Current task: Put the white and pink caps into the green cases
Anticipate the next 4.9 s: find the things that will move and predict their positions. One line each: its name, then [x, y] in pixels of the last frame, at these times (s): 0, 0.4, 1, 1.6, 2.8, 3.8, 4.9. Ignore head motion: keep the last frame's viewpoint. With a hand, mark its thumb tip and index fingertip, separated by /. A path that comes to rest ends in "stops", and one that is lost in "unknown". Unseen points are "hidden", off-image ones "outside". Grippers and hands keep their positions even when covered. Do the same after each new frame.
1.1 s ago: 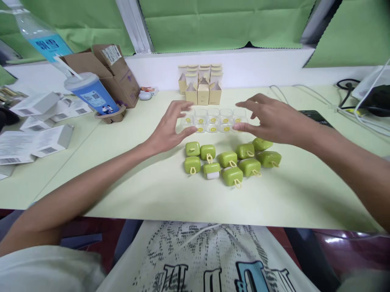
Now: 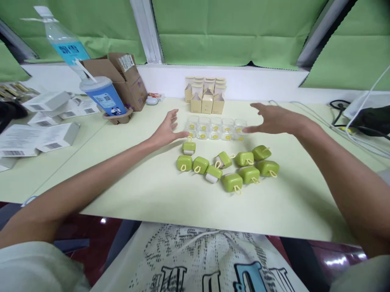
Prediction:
left hand: [192, 136]/[182, 111] [194, 138]/[190, 122] [193, 138]/[191, 122] [200, 141]/[191, 110] stops
right hand: [238, 130]/[246, 107] [232, 143]/[235, 122] [226, 142]/[233, 118] [233, 144]/[240, 114] [233, 144]/[236, 118] [228, 142]/[235, 118] [228, 141]/[233, 118]

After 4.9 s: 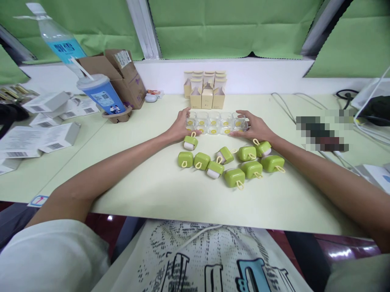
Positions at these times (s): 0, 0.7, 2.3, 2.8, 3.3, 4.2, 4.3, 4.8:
green case with yellow loop: [190, 143] [190, 143] [190, 143] [192, 143] [196, 109] [195, 98] [195, 96] [194, 93]
small white cap: [188, 146] [188, 146] [188, 146] [190, 147] [202, 112] [197, 103] [197, 101] [196, 98]
left hand: [201, 136]/[191, 107] [202, 136]/[191, 106] [192, 114]/[191, 113] [184, 137]/[192, 145] [191, 122]/[194, 110] [197, 112]/[207, 87] [196, 111]/[207, 86] [196, 106]/[209, 79]
right hand: [229, 135]/[234, 112] [229, 137]/[234, 109] [211, 112]/[206, 107] [213, 86]/[218, 89] [192, 107]/[200, 103] [187, 98]/[208, 94] [187, 98]/[208, 92] [185, 94]/[205, 91]

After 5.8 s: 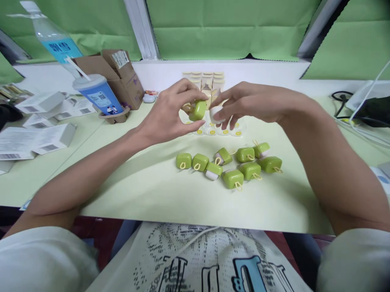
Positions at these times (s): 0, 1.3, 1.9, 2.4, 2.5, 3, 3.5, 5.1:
green case with yellow loop: [197, 110] [186, 141] [184, 138] [187, 138] stops
green case with yellow loop: [184, 161] [184, 161] [184, 161] [184, 161] [184, 161] [184, 160] [184, 144] [189, 142]
small white cap: [216, 114] [247, 118] stops
small white cap: hidden hidden hidden hidden hidden hidden [189, 149] [256, 83]
left hand: [207, 126]/[209, 101] [189, 148]/[193, 136] [178, 145]/[189, 136] [187, 141]/[190, 136] [188, 141]/[191, 135] [188, 172]/[196, 153] [176, 131]/[186, 135] [181, 148]/[197, 144]
right hand: [209, 121]/[212, 111] [246, 128]/[244, 114] [253, 120]/[252, 111] [250, 119]/[250, 111] [250, 118]/[250, 110] [254, 115]/[252, 109] [267, 94]/[268, 90] [241, 90]/[254, 83]

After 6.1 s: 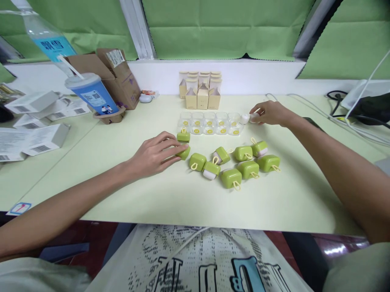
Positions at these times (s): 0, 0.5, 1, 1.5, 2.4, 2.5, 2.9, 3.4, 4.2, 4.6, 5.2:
green case with yellow loop: [197, 161] [197, 161] [197, 161] [197, 161] [197, 161] [197, 161] [197, 161] [197, 161] [189, 166] [194, 169] [195, 179]
small white cap: hidden hidden hidden hidden hidden hidden hidden hidden hidden [201, 173] [203, 185]
left hand: [181, 159]/[188, 150] [179, 159]/[184, 157] [182, 161]/[190, 147] [180, 155]/[184, 143] [179, 151]/[185, 144] [179, 151]/[185, 144] [180, 152]/[185, 144] [179, 152]/[185, 144] [192, 175]/[199, 157] [194, 169]/[202, 157] [201, 192]/[212, 162]
right hand: [249, 121]/[250, 117] [252, 122]/[250, 117] [251, 121]/[249, 117] [252, 123]/[248, 116] [253, 119]/[245, 111] [254, 119]/[244, 111] [246, 122]/[242, 115] [243, 123]/[241, 117] [221, 129]/[207, 128] [206, 176]/[188, 159] [214, 189]/[185, 189]

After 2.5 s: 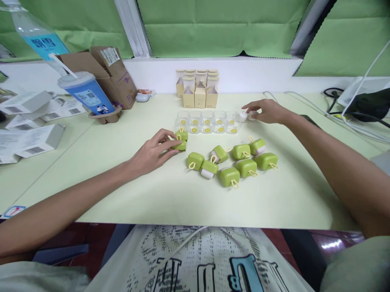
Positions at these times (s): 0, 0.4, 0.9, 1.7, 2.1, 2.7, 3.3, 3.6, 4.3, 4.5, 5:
green case with yellow loop: [195, 161] [195, 161] [195, 161] [188, 165] [193, 168] [193, 179] [195, 181] [176, 145] [176, 142] [176, 139] [185, 134]
small white cap: hidden hidden hidden hidden [199, 172] [201, 184] [207, 192] [232, 158] [263, 118] [261, 118] [258, 118]
left hand: [177, 151]/[183, 143] [178, 152]/[183, 143] [177, 151]/[182, 143] [190, 174]/[197, 156] [191, 169]/[199, 156] [199, 192]/[209, 161] [198, 198]/[211, 166] [185, 154]/[185, 133] [183, 149]/[179, 135] [184, 147]/[180, 132] [193, 142]/[185, 121]
right hand: [251, 117]/[242, 109] [244, 120]/[240, 114] [241, 121]/[239, 115] [219, 128]/[204, 127] [204, 176]/[185, 158] [212, 188]/[182, 189] [207, 196]/[200, 184] unknown

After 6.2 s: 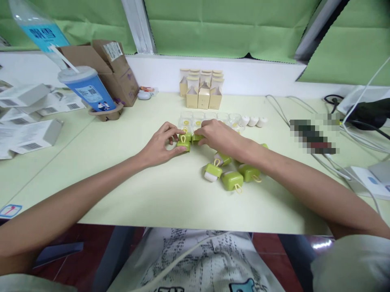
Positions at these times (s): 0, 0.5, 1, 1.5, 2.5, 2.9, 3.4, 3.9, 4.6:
green case with yellow loop: [213, 171] [213, 171] [213, 171] [201, 172] [191, 154] [196, 162] [196, 164] [197, 164] [198, 161]
small white cap: [210, 177] [210, 177] [210, 177] [205, 176] [199, 156] [254, 122] [248, 126] stops
left hand: [188, 149]/[186, 136] [188, 149]/[186, 135] [186, 148]/[187, 133] [203, 181]/[215, 171] [193, 161]/[201, 138] [201, 170]/[206, 155] [200, 172]/[206, 158] [200, 172]/[208, 160] [194, 161]/[208, 149]
right hand: [201, 140]/[201, 141] [202, 139]/[199, 136] [218, 136]/[215, 137] [221, 139]/[214, 138] [196, 163]/[193, 152] [251, 122]/[251, 119] [250, 128]/[247, 124] [247, 127]/[246, 125] [196, 161]/[191, 139]

